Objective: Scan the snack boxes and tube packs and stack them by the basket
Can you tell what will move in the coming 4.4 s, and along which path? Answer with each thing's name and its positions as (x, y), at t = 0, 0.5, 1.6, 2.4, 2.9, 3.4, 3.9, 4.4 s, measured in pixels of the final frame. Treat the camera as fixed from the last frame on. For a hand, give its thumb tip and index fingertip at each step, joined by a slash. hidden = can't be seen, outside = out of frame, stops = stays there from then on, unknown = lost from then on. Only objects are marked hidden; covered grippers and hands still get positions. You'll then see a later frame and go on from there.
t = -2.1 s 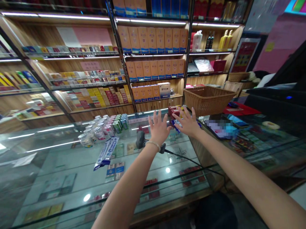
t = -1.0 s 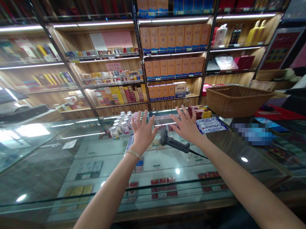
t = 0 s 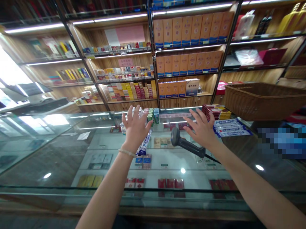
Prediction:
blue and white candy tube pack: (146, 141) (146, 141) (148, 139) (169, 118) (176, 120) (176, 122) (177, 124) (177, 125)
left hand: (151, 121)/(148, 115) (144, 134)/(141, 130) (145, 145)/(143, 145) (158, 123)/(156, 121) (164, 123)/(164, 120) (166, 125)/(165, 123) (165, 126)/(164, 128) (164, 126)/(164, 129)
right hand: (185, 127)/(184, 118) (185, 128)/(184, 121) (179, 132)/(178, 123) (181, 124)/(182, 114) (185, 122)/(186, 114) (186, 124)/(187, 119) (187, 125)/(188, 125) (186, 127)/(186, 122)

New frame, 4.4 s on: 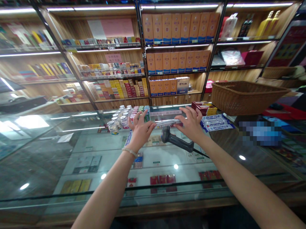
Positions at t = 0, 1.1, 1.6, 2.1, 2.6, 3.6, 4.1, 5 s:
blue and white candy tube pack: (166, 122) (166, 123) (166, 122) (156, 118) (155, 120) (151, 119) stops
dark gray handheld barcode scanner: (176, 140) (176, 140) (176, 140) (176, 140) (170, 137) (172, 126) (169, 128) (169, 130)
left hand: (154, 124)/(154, 127) (160, 129)/(159, 124) (157, 127)/(156, 123) (147, 123)/(146, 120) (145, 124)/(144, 122) (143, 123)/(142, 121) stops
right hand: (175, 124)/(176, 119) (174, 124)/(174, 120) (173, 124)/(173, 119) (163, 139)/(172, 116) (162, 147)/(171, 125) (170, 134)/(170, 128) (168, 138)/(167, 133) (166, 139)/(168, 135)

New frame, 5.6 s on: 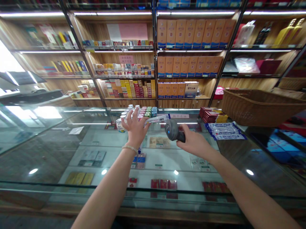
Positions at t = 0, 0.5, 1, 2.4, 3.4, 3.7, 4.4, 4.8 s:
blue and white candy tube pack: (158, 118) (159, 118) (160, 119) (173, 125) stops
dark gray handheld barcode scanner: (177, 133) (176, 138) (175, 139) (181, 141) stops
left hand: (148, 123)/(147, 121) (149, 123)/(148, 121) (151, 124)/(150, 121) (164, 128)/(163, 124) (164, 126)/(161, 128) (164, 127)/(161, 129) (168, 135)/(164, 123) (165, 130)/(163, 125)
right hand: (178, 141)/(179, 131) (176, 143)/(177, 134) (175, 144)/(175, 136) (183, 129)/(181, 124) (183, 126)/(183, 127) (180, 131)/(180, 124) (181, 129)/(182, 126) (181, 128)/(182, 125)

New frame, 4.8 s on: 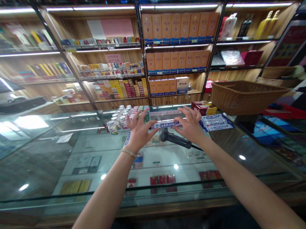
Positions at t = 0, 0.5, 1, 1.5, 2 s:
blue and white candy tube pack: (166, 125) (167, 122) (179, 121) (214, 118) (224, 122)
left hand: (157, 128)/(156, 124) (156, 127)/(155, 123) (169, 126)/(168, 123) (202, 125)/(201, 122) (214, 127)/(214, 124)
right hand: (173, 125)/(174, 122) (176, 123)/(177, 118) (191, 122)/(191, 117) (224, 120)/(223, 115) (235, 123)/(234, 119)

